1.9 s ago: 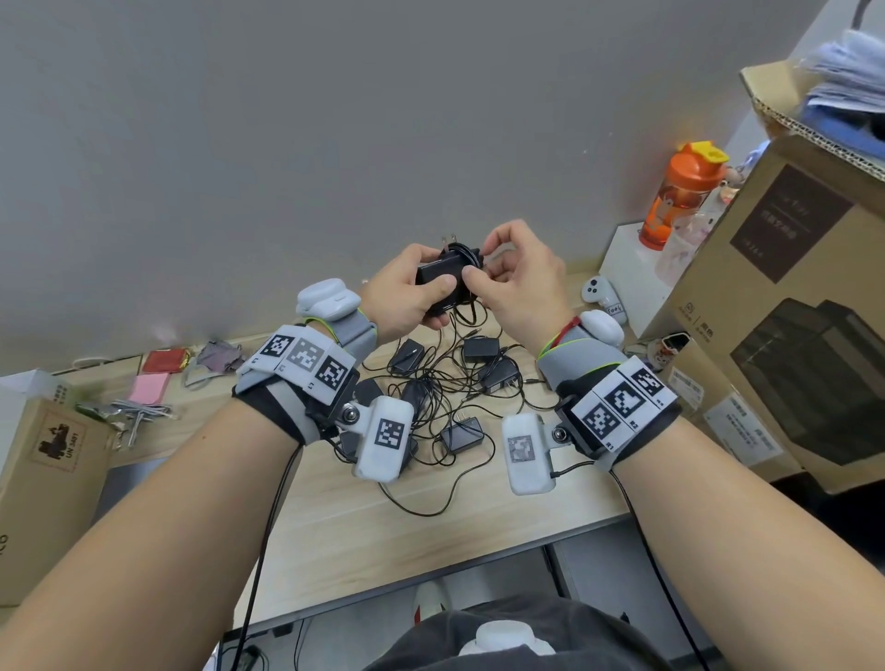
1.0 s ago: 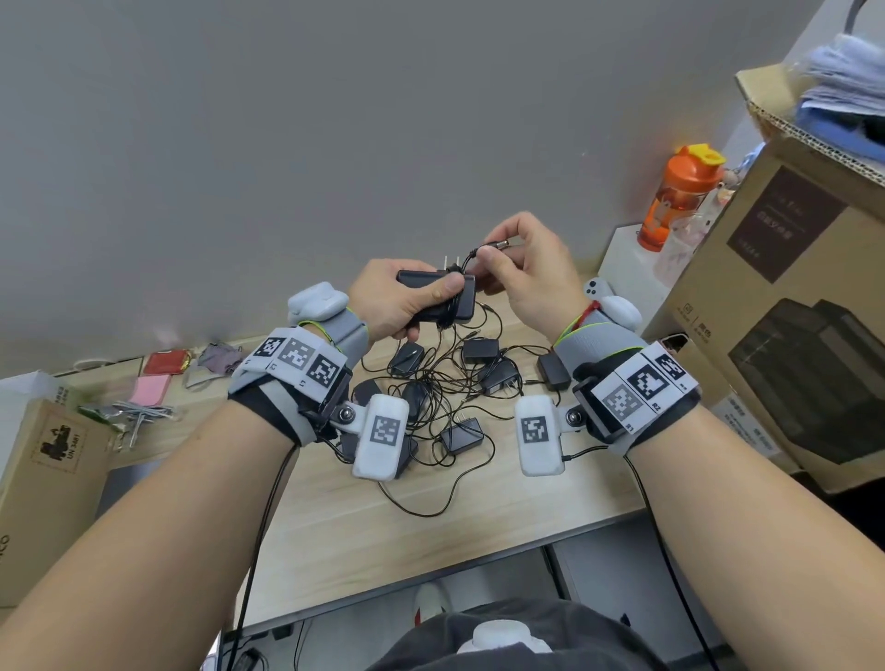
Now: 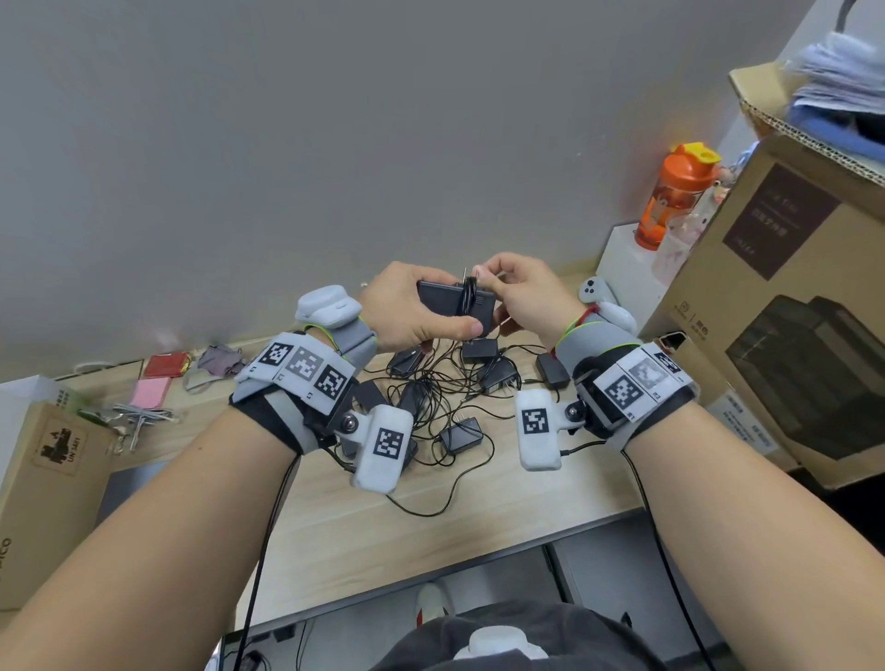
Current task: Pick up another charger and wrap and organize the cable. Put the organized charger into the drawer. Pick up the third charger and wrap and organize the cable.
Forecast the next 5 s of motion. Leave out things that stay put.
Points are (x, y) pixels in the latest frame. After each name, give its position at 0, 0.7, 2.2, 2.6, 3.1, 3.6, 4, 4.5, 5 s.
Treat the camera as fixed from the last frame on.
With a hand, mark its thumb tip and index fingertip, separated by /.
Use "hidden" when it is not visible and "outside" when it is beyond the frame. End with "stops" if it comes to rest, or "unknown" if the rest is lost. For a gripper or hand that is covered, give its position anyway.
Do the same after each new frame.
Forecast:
black charger with cable: (456, 303) (523, 345) (677, 625) (669, 625) stops
black charger with cable: (460, 436) (460, 436) (460, 436) (460, 436) (460, 436) (460, 436) (460, 436) (467, 446) (479, 364)
left hand: (482, 325)/(472, 302) (513, 311)/(515, 336) (612, 613)/(622, 619) (606, 610)/(618, 617) (620, 583)/(635, 588) (539, 467)/(531, 469) (424, 457)/(418, 453) (420, 448)/(417, 444) (467, 353)/(461, 346)
right hand: (474, 267)/(477, 282) (525, 341)/(521, 338) (676, 640)/(676, 615) (679, 638)/(675, 616) (664, 585)/(663, 581) (558, 456)/(557, 460) (464, 437)/(456, 433) (466, 463)/(470, 437) (464, 382)/(464, 350)

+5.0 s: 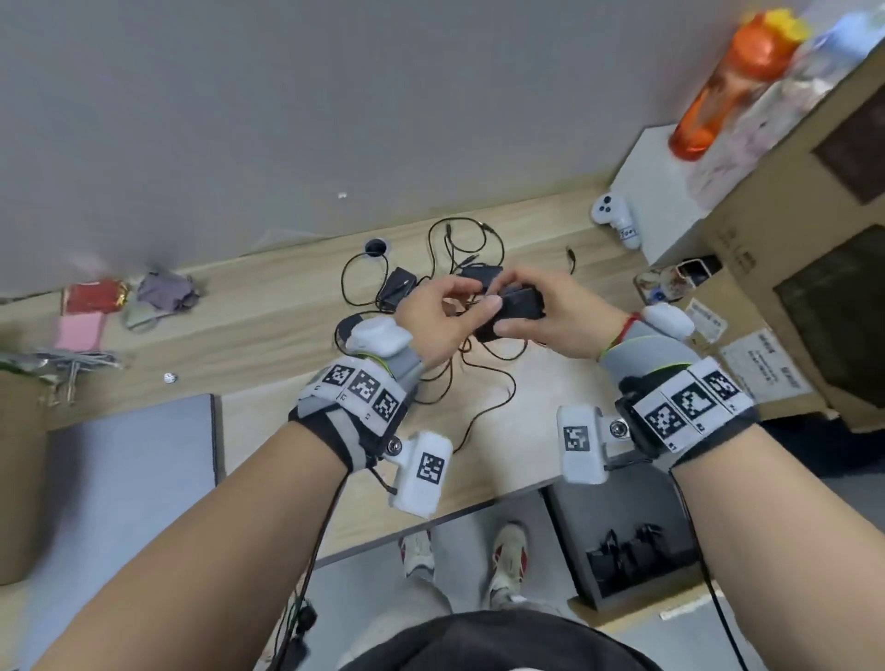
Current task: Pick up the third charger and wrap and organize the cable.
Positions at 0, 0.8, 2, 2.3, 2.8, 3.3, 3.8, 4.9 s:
black charger with cable: (509, 310) (476, 151) (431, 158) (446, 200) (488, 219) (423, 141) (468, 211) (469, 205)
left hand: (499, 298)/(486, 286) (520, 114)/(493, 137) (490, 151)/(458, 147) (508, 212)/(465, 187) (547, 249)/(509, 217) (491, 153)/(415, 145) (515, 250)/(455, 209) (518, 244)/(466, 205)
right hand: (493, 333)/(492, 293) (494, 227)/(530, 267) (513, 184)/(506, 221) (531, 170)/(549, 179) (521, 132)/(534, 150) (458, 211)/(451, 249) (497, 142)/(523, 157) (519, 132)/(524, 152)

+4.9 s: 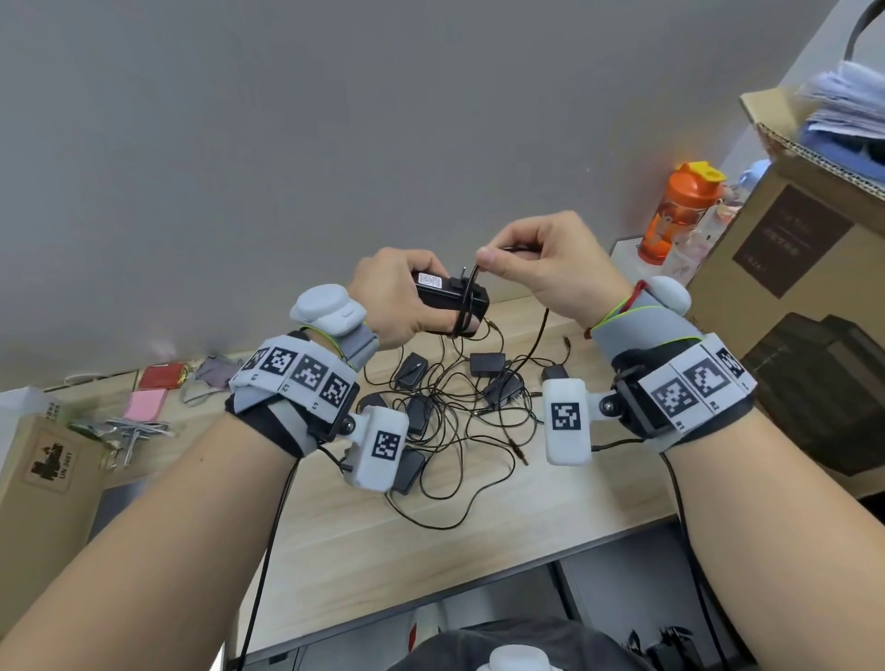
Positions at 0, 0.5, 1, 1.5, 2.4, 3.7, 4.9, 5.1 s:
black charger with cable: (451, 297) (464, 261) (442, 293) (475, 294) (442, 297) (437, 283) (471, 291) (493, 319)
left hand: (480, 323)/(446, 298) (495, 274)/(459, 262) (468, 310)/(436, 289) (504, 318)/(467, 290) (475, 297)/(458, 274) (454, 269)/(441, 268) (471, 295)/(468, 277) (490, 310)/(496, 311)
right hand: (476, 253)/(482, 264) (479, 285)/(474, 305) (468, 279)/(475, 292) (491, 270)/(491, 292) (465, 284)/(474, 290) (447, 297)/(453, 314) (489, 286)/(500, 267) (502, 303)/(507, 294)

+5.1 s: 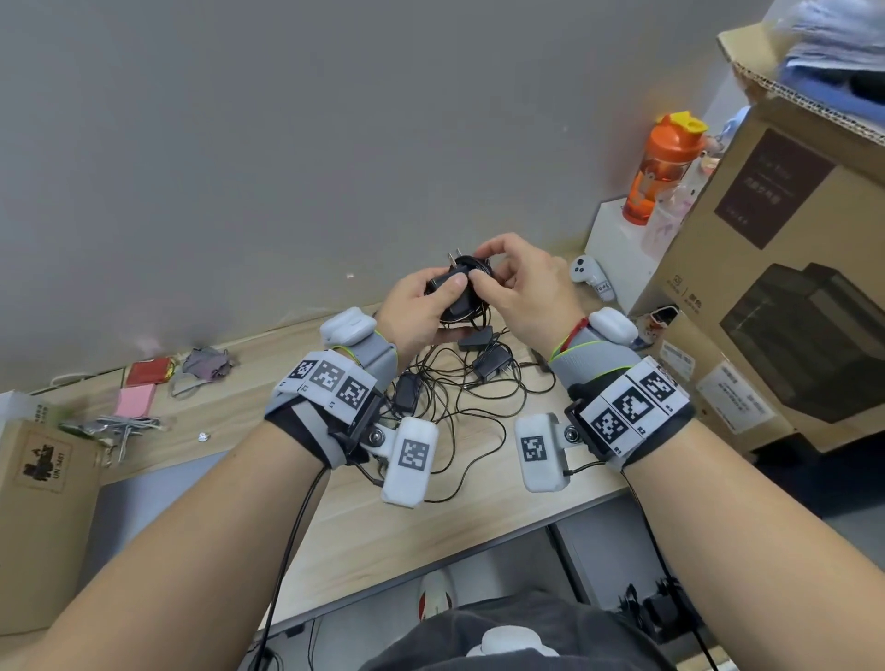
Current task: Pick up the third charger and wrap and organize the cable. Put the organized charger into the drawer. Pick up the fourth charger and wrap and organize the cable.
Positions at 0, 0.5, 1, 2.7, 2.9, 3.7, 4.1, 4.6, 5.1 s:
black charger with cable: (458, 288) (555, 375) (619, 457) (702, 571) (702, 578) (716, 578) hidden hidden hidden
left hand: (460, 279)/(467, 280) (548, 348)/(549, 370) (624, 462)/(616, 456) (601, 593)/(603, 581) (600, 587)/(597, 579) (644, 543)/(648, 547) (541, 439)/(541, 440) (403, 452)/(393, 436) (415, 447)/(394, 427)
right hand: (471, 271)/(476, 261) (577, 379)/(570, 357) (642, 450)/(650, 445) (723, 585)/(726, 563) (720, 590)/(721, 573) (686, 518)/(684, 518) (567, 421)/(568, 424) (430, 417)/(427, 423) (433, 425)/(427, 432)

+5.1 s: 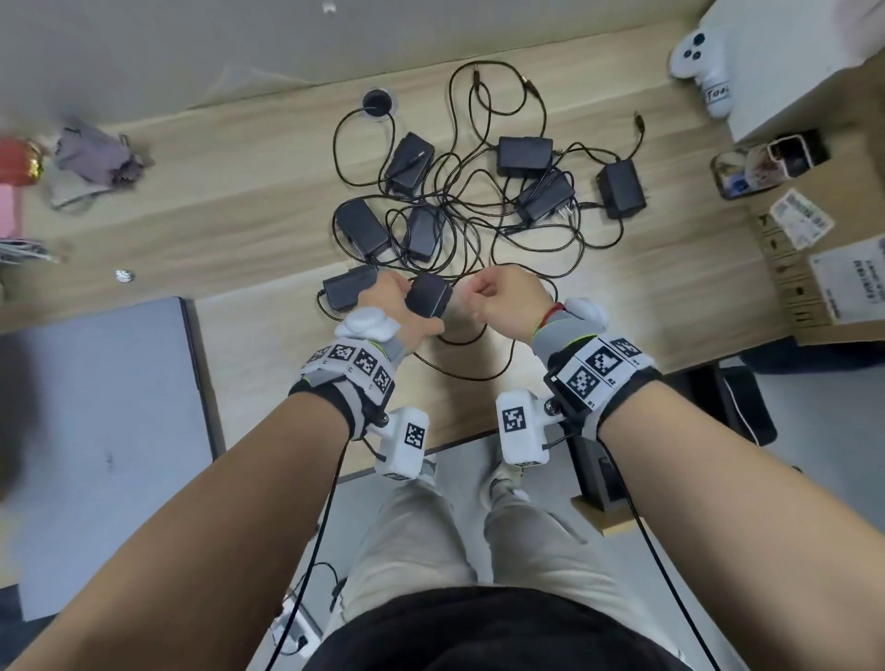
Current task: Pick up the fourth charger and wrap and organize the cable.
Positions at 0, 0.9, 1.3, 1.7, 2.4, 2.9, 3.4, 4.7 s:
black charger with cable: (429, 295) outside outside outside outside outside outside outside
left hand: (443, 321)/(410, 290) outside outside outside outside unknown
right hand: (473, 296)/(463, 304) (615, 92)/(594, 123) outside outside outside outside outside unknown

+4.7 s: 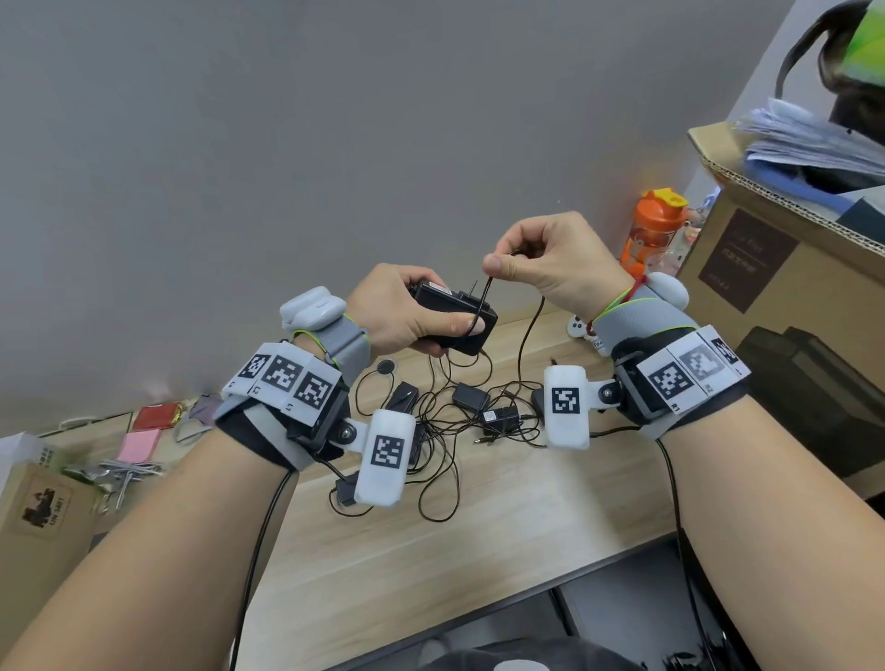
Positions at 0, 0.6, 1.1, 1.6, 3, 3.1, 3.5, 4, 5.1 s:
black charger with cable: (454, 317) (420, 273) (447, 306) (432, 261) (423, 268) (424, 278) (460, 300) (452, 257) (438, 280)
left hand: (477, 322)/(453, 308) (447, 267)/(419, 265) (468, 317)/(447, 296) (457, 260)/(430, 255) (453, 265)/(423, 262) (459, 272)/(425, 269) (489, 309)/(461, 288) (482, 248)/(446, 250) (447, 279)/(441, 257)
right hand: (478, 261)/(498, 266) (438, 311)/(429, 332) (477, 248)/(485, 259) (444, 307)/(434, 327) (453, 297)/(453, 315) (460, 287)/(461, 300) (481, 245)/(487, 251) (474, 293)/(469, 320) (460, 292)/(477, 255)

